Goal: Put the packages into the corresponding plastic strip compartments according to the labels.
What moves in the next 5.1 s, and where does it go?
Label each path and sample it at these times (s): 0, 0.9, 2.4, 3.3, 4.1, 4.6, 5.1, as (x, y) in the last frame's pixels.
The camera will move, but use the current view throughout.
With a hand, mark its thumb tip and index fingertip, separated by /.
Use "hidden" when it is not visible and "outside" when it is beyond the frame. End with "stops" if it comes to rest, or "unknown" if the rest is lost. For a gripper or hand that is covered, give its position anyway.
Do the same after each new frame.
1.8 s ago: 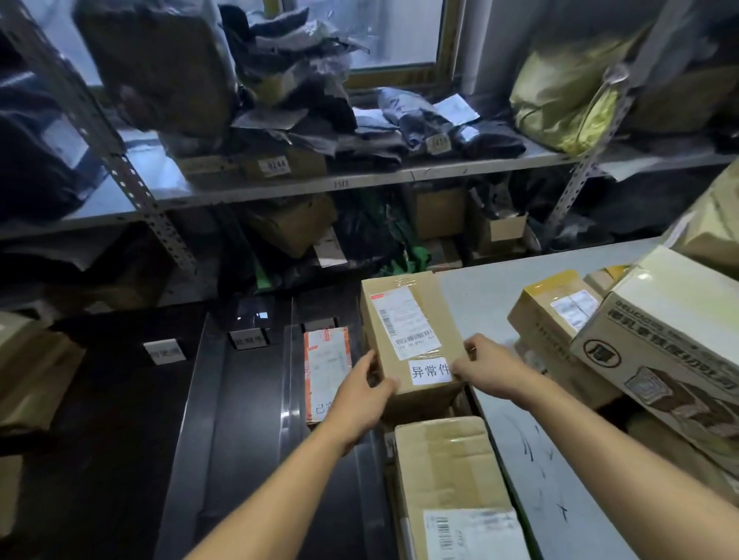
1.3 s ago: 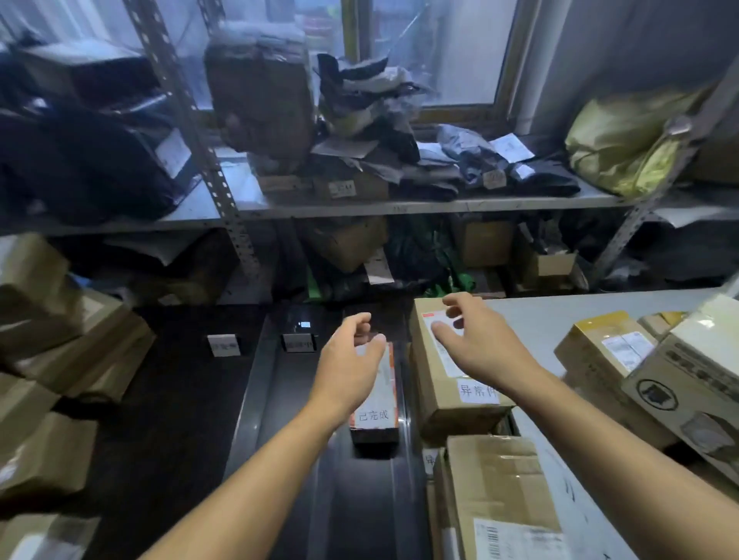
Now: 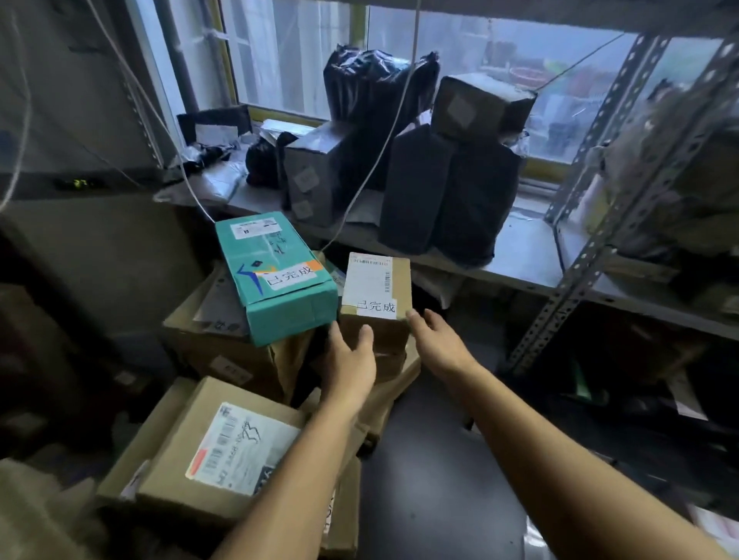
small brown box labeled 已完成: (376, 297) (648, 465) outside outside outside stops
brown X46 box labeled 处理中: (225, 450) (225, 450) (225, 450) (225, 450) (225, 450) (250, 445) (251, 448)
left hand: (364, 323)/(332, 312) (637, 506)/(612, 472) outside outside outside/(510, 536) (235, 521)/(149, 529) (244, 520)/(177, 514)
right hand: (409, 308)/(424, 306) (718, 533)/(681, 497) outside outside outside/(617, 545) (353, 437)/(357, 410) (317, 450)/(314, 439)

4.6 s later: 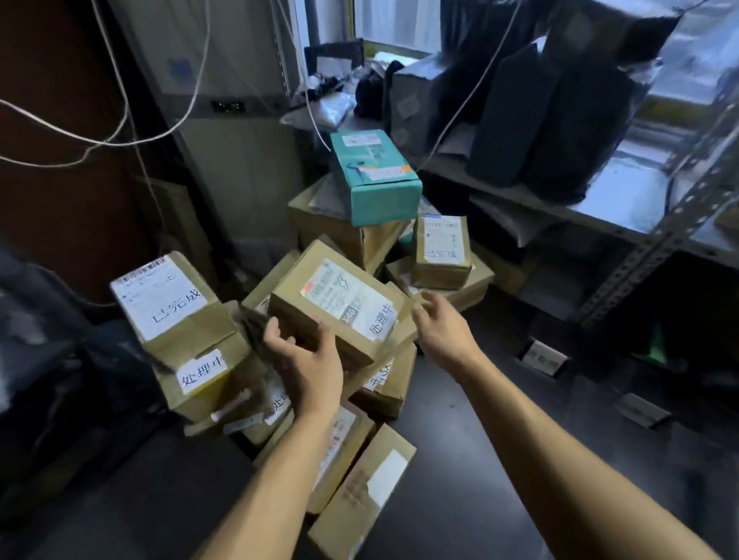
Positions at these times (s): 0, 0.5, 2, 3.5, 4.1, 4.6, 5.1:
brown X46 box labeled 处理中: (337, 303) (336, 304) (732, 491) (670, 482) stops
small 已完成 box with blue-marked label: (441, 249) (441, 249) (441, 249) (441, 249) (441, 249) (442, 250) (457, 265)
left hand: (328, 325)/(278, 316) (333, 330)/(291, 320) (692, 492)/(712, 479) (674, 433)/(682, 416) (436, 297)/(440, 295) (432, 255)/(401, 246) (446, 278)/(442, 267)
right hand: (415, 301)/(421, 290) (387, 304)/(385, 301) outside (730, 448)/outside (483, 304)/(489, 298) (461, 264)/(480, 271) (479, 270)/(472, 289)

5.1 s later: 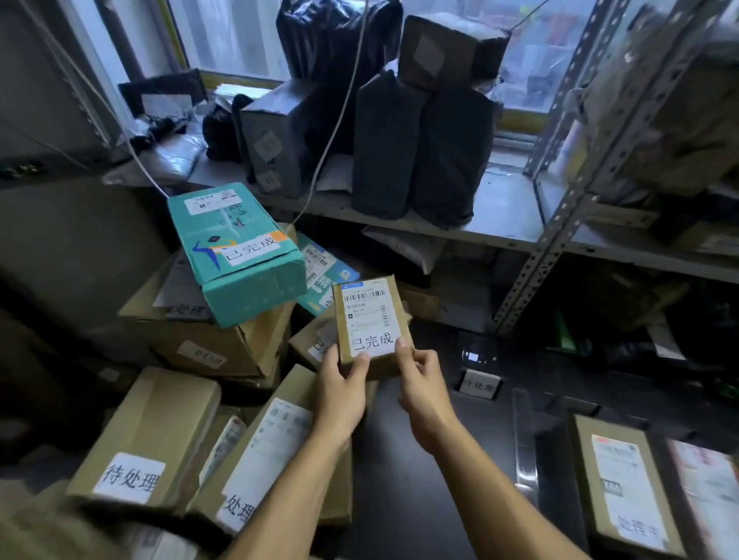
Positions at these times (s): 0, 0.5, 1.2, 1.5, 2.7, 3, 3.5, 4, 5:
small 已完成 box with blue-marked label: (372, 323) (627, 451) outside outside outside stops
teal box labeled 已完成: (236, 251) (236, 251) (236, 251) (236, 251) (236, 251) (236, 251) (236, 251) (246, 249) (497, 405)
left hand: (365, 350)/(356, 335) (636, 511)/(609, 480) outside outside outside outside (550, 525)/(542, 483) (195, 292)/(173, 271) (495, 519)/(475, 473)
right hand: (400, 335)/(397, 352) (670, 498)/(657, 495) outside outside outside outside (607, 532)/(574, 471) (300, 254)/(313, 266) (583, 521)/(564, 502)

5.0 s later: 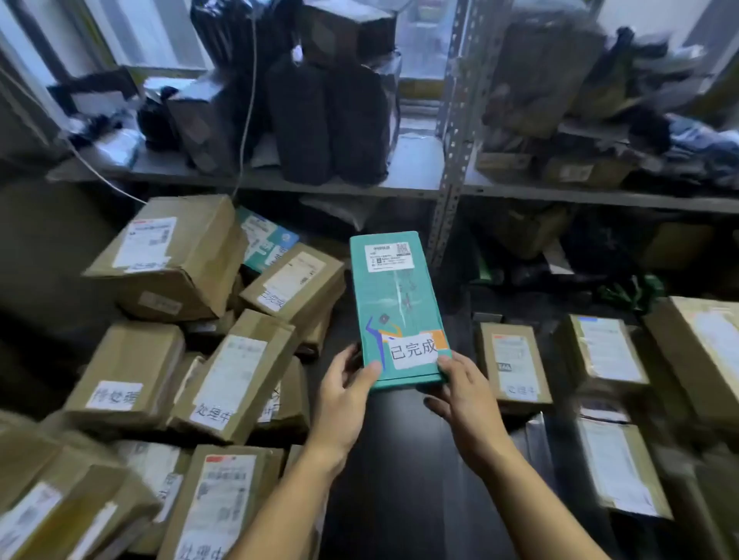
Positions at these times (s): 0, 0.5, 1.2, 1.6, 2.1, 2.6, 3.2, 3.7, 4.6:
teal box labeled 已完成: (398, 308) (564, 426) (687, 497) (687, 490) (665, 474) (661, 472) (659, 465) stops
large brown box labeled 处理中: (171, 254) (171, 254) (171, 254) (171, 254) (171, 254) (171, 254) (171, 254) (171, 254) (189, 256)
left hand: (378, 364)/(367, 342) (526, 484)/(516, 455) (669, 557)/(642, 506) (678, 555)/(648, 503) (658, 526)/(633, 491) (654, 530)/(628, 493) (628, 482)/(609, 447) (394, 396)/(380, 371) (123, 257)/(126, 264)
right hand: (440, 359)/(430, 352) (599, 491)/(583, 476) outside outside/(722, 555) (725, 541)/(705, 532) (714, 539)/(700, 530) (705, 494)/(715, 467) (435, 400)/(434, 367) (178, 245)/(211, 245)

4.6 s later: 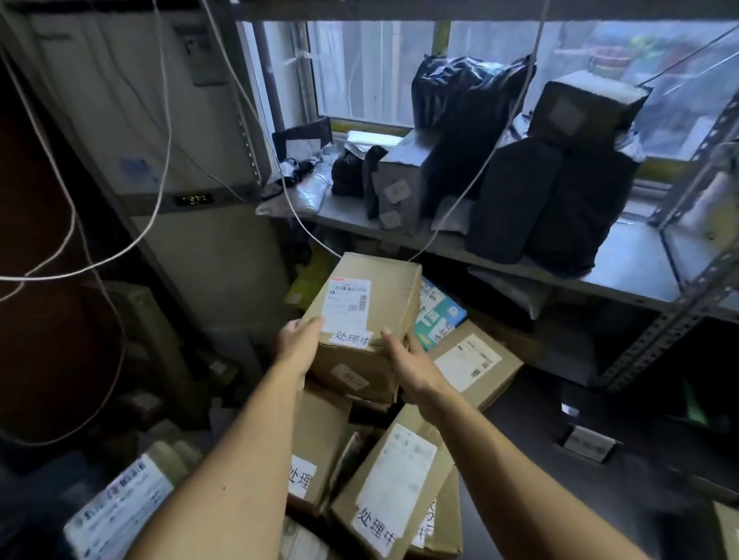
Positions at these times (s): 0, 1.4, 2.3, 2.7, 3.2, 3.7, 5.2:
large brown box labeled 处理中: (364, 318) (695, 547) outside outside outside outside outside
left hand: (320, 317)/(316, 320) (617, 558)/(605, 527) outside outside outside outside outside/(452, 549)
right hand: (384, 325)/(402, 322) outside outside outside outside outside outside

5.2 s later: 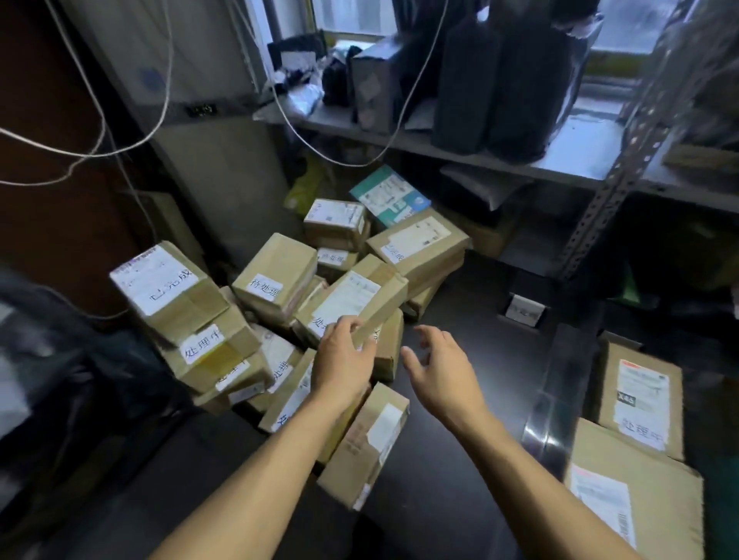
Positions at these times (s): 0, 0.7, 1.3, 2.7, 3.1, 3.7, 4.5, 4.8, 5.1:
long narrow brown box labeled 处理中: (352, 300) (358, 292) (405, 306) (654, 377) stops
brown 已完成 box with cream label: (418, 245) (418, 245) (418, 245) (418, 245) (418, 245) (418, 245) (421, 241) (449, 231) (535, 263)
left hand: (370, 334)/(362, 319) (334, 300)/(317, 276) (376, 303)/(376, 293) (630, 394)/(625, 370) (600, 338)/(591, 318) (415, 285)/(411, 275) (392, 242)/(387, 239) (419, 238)/(409, 233) (502, 270)/(485, 250)
right hand: (402, 348)/(413, 327) (350, 318)/(344, 315) (416, 327)/(416, 313) (695, 412)/(699, 403) (672, 357)/(689, 339) (472, 288)/(481, 277) (415, 263)/(427, 254) (447, 253)/(467, 242) (543, 283)/(563, 278)

